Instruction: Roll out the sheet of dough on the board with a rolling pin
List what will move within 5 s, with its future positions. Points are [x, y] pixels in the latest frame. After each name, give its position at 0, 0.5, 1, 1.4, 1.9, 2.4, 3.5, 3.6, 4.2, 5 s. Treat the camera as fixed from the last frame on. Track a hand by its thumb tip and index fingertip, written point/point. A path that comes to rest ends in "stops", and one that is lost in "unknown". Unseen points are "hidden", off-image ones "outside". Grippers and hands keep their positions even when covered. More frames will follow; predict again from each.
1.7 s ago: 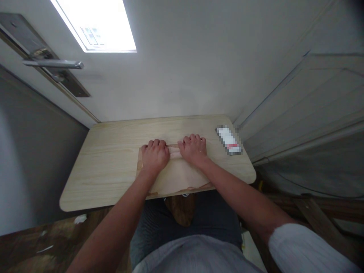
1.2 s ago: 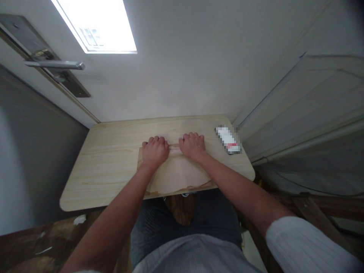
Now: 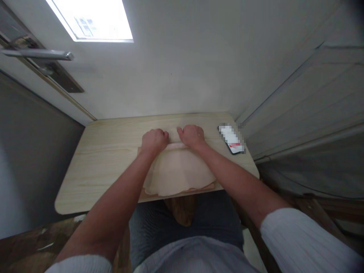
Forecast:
wooden rolling pin: [174, 146] [175, 144] [174, 145] [174, 147] [176, 149] [177, 159] [181, 181] [181, 176] [176, 159] [176, 150]
left hand: [165, 133]/[161, 138] [165, 131]/[161, 135] [165, 132]/[162, 137] [166, 135]/[163, 140] [169, 145]/[166, 142] [172, 161]/[170, 149] [172, 193]/[173, 177] [173, 187]/[172, 171] [172, 162]/[170, 149] [170, 147]/[166, 145]
right hand: [178, 127]/[185, 133] [177, 126]/[184, 130] [178, 126]/[184, 131] [179, 129]/[185, 134] [182, 140]/[186, 139] [183, 155]/[187, 144] [187, 192]/[193, 171] [186, 186]/[192, 166] [181, 157]/[187, 143] [179, 141]/[185, 140]

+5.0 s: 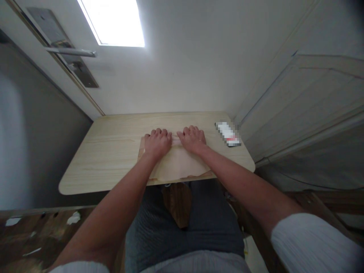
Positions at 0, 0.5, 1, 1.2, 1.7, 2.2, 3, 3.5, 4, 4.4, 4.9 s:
wooden rolling pin: [176, 141] [175, 140] [175, 139] [175, 137] [174, 137] [175, 136] [176, 140] [179, 158] [187, 169] [186, 164] [182, 154]
left hand: [170, 137]/[167, 137] [169, 134]/[166, 135] [168, 130]/[166, 134] [168, 128]/[165, 132] [168, 124]/[163, 129] [169, 124]/[164, 129] [170, 135]/[168, 129] [172, 162]/[171, 153] [182, 174]/[182, 166] [162, 182]/[156, 163] [170, 184]/[163, 166]
right hand: [178, 132]/[184, 133] [178, 129]/[184, 132] [176, 125]/[184, 132] [175, 123]/[184, 131] [175, 122]/[183, 128] [175, 122]/[183, 128] [181, 134]/[184, 132] [185, 166]/[189, 151] [198, 173]/[196, 166] [198, 169]/[198, 164] [196, 160]/[197, 154]

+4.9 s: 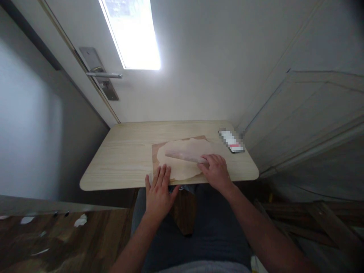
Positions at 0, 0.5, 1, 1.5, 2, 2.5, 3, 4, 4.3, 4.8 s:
wooden rolling pin: [188, 158] [178, 166] [174, 156] [173, 150] [174, 148] [174, 145] [175, 147] [176, 156] [177, 166] [176, 157]
left hand: [177, 185]/[171, 167] [160, 180]/[154, 167] [168, 154]/[165, 146] [167, 143]/[165, 143] [166, 138]/[164, 142] [166, 133]/[161, 137] [165, 135]/[163, 140] [172, 155]/[173, 150] [173, 166]/[172, 160] [171, 163]/[167, 158]
right hand: [201, 164]/[202, 159] [188, 168]/[188, 161] [179, 150]/[182, 142] [175, 139]/[182, 138] [174, 132]/[183, 136] [174, 126]/[182, 132] [174, 129]/[182, 134] [181, 147]/[184, 140] [180, 163]/[184, 155] [180, 159]/[183, 152]

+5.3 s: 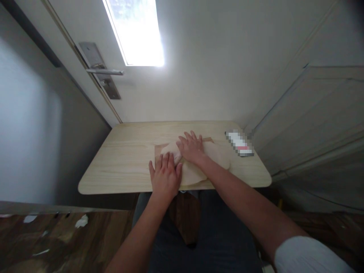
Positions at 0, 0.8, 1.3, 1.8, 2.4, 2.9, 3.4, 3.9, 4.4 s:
wooden rolling pin: [177, 157] [167, 151] [166, 149] [165, 147] [165, 147] [170, 150] [177, 160] [199, 166] [200, 165]
left hand: [180, 165]/[174, 154] [161, 150]/[159, 146] [161, 144]/[159, 145] [159, 140]/[158, 143] [160, 140]/[159, 143] [166, 148]/[166, 141] [174, 165]/[174, 156] [192, 171]/[194, 164] [194, 168]/[190, 156]
right hand: [178, 142]/[179, 138] [168, 139]/[168, 135] [165, 136]/[169, 136] [161, 131]/[167, 131] [161, 130]/[168, 129] [170, 138]/[174, 133] [180, 159]/[184, 149] [205, 171]/[207, 165] [209, 170]/[212, 160]

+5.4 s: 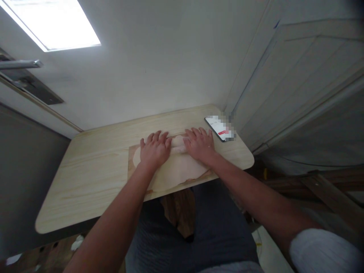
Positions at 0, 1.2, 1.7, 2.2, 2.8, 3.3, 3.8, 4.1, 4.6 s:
wooden rolling pin: [177, 149] [176, 142] [176, 140] [176, 138] [176, 137] [176, 139] [177, 142] [177, 146] [178, 156]
left hand: [170, 140]/[168, 133] [168, 131]/[167, 130] [166, 124]/[163, 128] [163, 117]/[161, 121] [163, 113]/[162, 117] [165, 118]/[162, 122] [168, 130]/[166, 127] [170, 137]/[167, 131] [173, 156]/[171, 145]
right hand: [185, 138]/[186, 130] [182, 130]/[184, 125] [179, 127]/[183, 124] [178, 118]/[186, 121] [178, 114]/[186, 119] [177, 119]/[185, 120] [180, 128]/[185, 122] [183, 135]/[186, 126] [185, 153]/[189, 140]

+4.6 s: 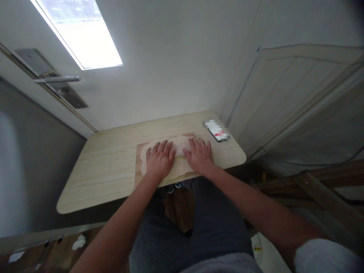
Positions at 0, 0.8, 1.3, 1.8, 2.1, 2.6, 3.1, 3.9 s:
wooden rolling pin: [179, 152] [180, 161] [176, 149] [175, 144] [175, 145] [176, 149] [178, 160] [166, 164]
left hand: [174, 151]/[173, 143] [174, 170]/[172, 155] [172, 148]/[169, 140] [170, 137]/[168, 133] [170, 138]/[168, 134] [172, 146]/[171, 141] [173, 166]/[172, 160] [170, 168]/[166, 156]
right hand: [185, 149]/[189, 139] [188, 167]/[191, 152] [180, 144]/[184, 137] [178, 135]/[181, 128] [179, 136]/[181, 130] [180, 143]/[183, 135] [189, 159]/[187, 150] [179, 145]/[181, 137]

